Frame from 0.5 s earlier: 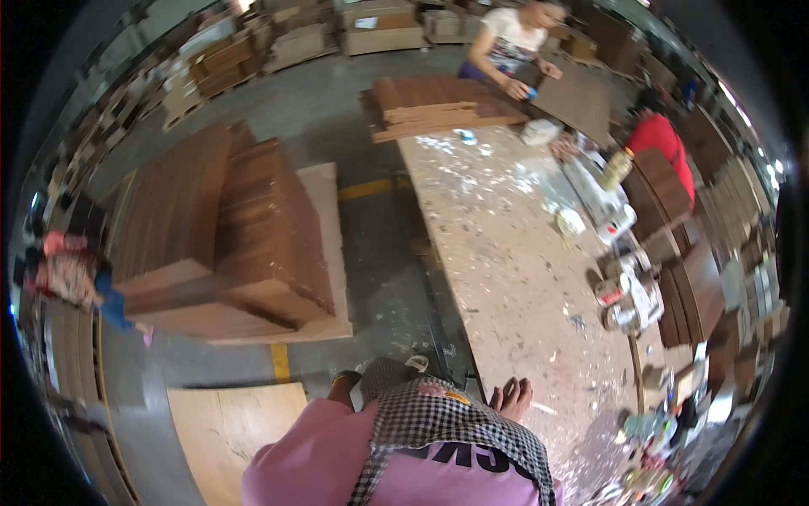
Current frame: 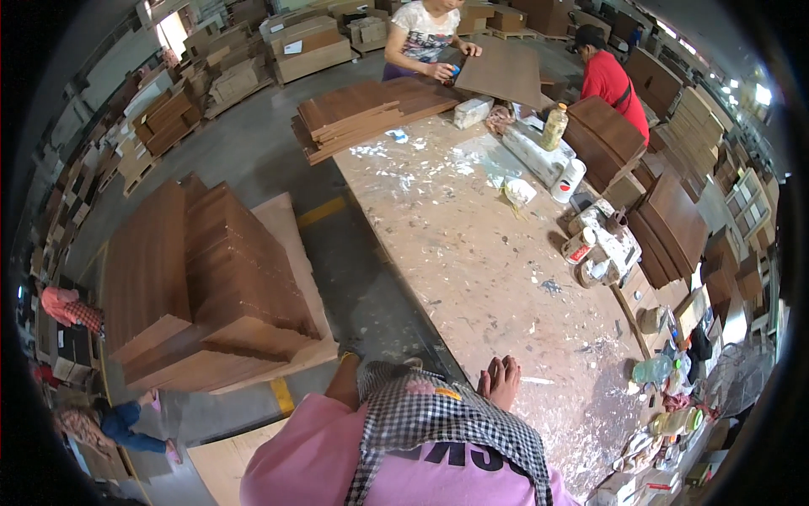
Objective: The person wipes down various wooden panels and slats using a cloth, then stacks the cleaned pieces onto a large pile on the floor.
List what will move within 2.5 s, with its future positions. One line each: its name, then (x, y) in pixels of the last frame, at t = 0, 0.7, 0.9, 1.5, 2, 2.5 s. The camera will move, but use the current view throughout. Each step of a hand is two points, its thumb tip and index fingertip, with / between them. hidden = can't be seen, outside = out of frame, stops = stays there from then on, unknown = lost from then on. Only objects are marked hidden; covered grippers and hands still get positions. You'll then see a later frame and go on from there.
left hand: (367, 343)/(362, 340) (377, 357)/(370, 354) (377, 357)/(370, 353) (375, 359)/(368, 355) (373, 366)/(366, 362) (371, 372)/(364, 368)

